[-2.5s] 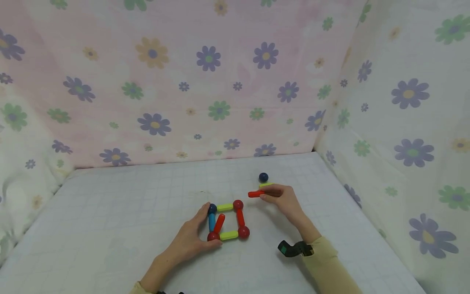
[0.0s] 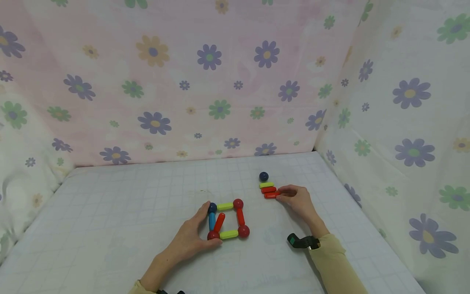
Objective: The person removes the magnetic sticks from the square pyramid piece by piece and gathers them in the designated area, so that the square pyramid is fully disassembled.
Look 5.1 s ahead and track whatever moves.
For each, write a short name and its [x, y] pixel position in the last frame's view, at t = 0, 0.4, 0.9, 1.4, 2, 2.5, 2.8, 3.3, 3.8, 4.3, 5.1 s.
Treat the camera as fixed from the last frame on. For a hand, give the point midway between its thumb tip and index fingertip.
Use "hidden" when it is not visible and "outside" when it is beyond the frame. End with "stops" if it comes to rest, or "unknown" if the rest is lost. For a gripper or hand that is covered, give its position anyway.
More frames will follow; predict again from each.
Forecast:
red magnetic stick: [220, 222] [220, 222] [220, 222] [220, 223] [223, 225] [224, 226] [225, 225] [232, 215] [256, 201] [269, 199] [275, 201]
right hand: [282, 194] [281, 188] [236, 203] [225, 220] [229, 223] [230, 224] [231, 224] [239, 213] [263, 202] [276, 201] [282, 201]

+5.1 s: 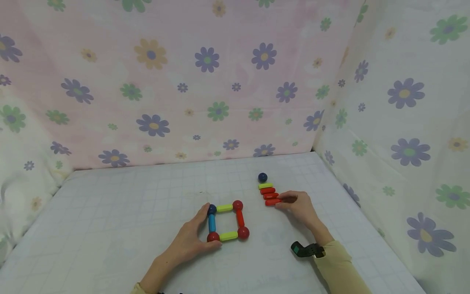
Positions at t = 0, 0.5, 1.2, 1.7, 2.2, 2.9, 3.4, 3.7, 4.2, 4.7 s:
right hand: [281, 202] [281, 202] [282, 197] [248, 194] [240, 205] stops

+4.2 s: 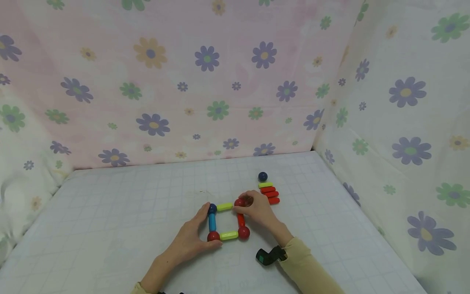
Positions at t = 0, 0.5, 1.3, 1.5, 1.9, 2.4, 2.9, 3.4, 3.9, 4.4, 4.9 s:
red magnetic ball: [239, 203] [239, 203] [241, 202] [242, 201] [244, 184] [240, 178] stops
right hand: [240, 204] [241, 205] [242, 204] [244, 202] [246, 186] [242, 179] [240, 180] [242, 179] [245, 195] [245, 216] [243, 218]

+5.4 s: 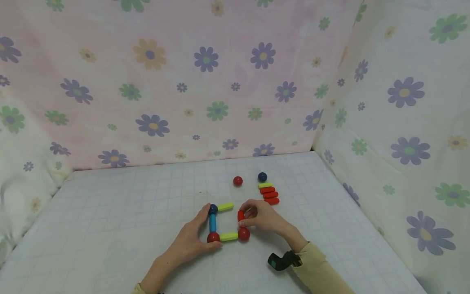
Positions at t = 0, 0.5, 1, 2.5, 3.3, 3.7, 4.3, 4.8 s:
red magnetic stick: [241, 218] [243, 217] [249, 216] [259, 205] [283, 199] [281, 205] stops
right hand: [244, 219] [244, 219] [250, 220] [258, 210] [284, 201] stops

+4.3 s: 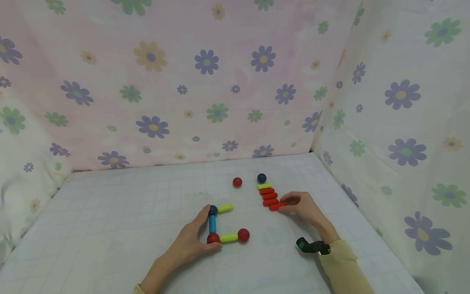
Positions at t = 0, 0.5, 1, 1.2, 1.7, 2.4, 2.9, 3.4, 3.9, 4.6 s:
red magnetic ball: [244, 235] [244, 235] [244, 235] [244, 235] [244, 235] [243, 231] [242, 228] [244, 226] [245, 224] [242, 194]
right hand: [285, 206] [284, 206] [285, 202] [277, 198] [247, 227] [243, 235] [242, 232] [244, 229] [245, 227] [245, 196]

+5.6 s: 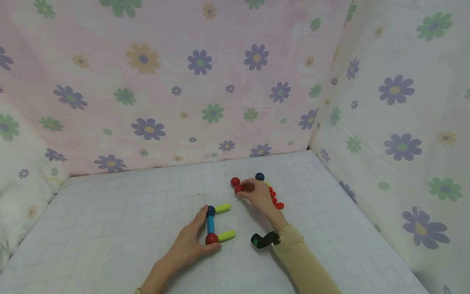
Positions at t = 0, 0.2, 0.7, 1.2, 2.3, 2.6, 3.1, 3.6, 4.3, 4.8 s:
yellow-green magnetic stick: [222, 208] [222, 208] [222, 208] [222, 208] [222, 208] [223, 208] [223, 210] [222, 210] [225, 209] [247, 207]
right hand: [243, 190] [244, 190] [244, 191] [244, 189] [226, 209] [224, 211] [219, 212] [219, 212] [222, 212] [247, 210]

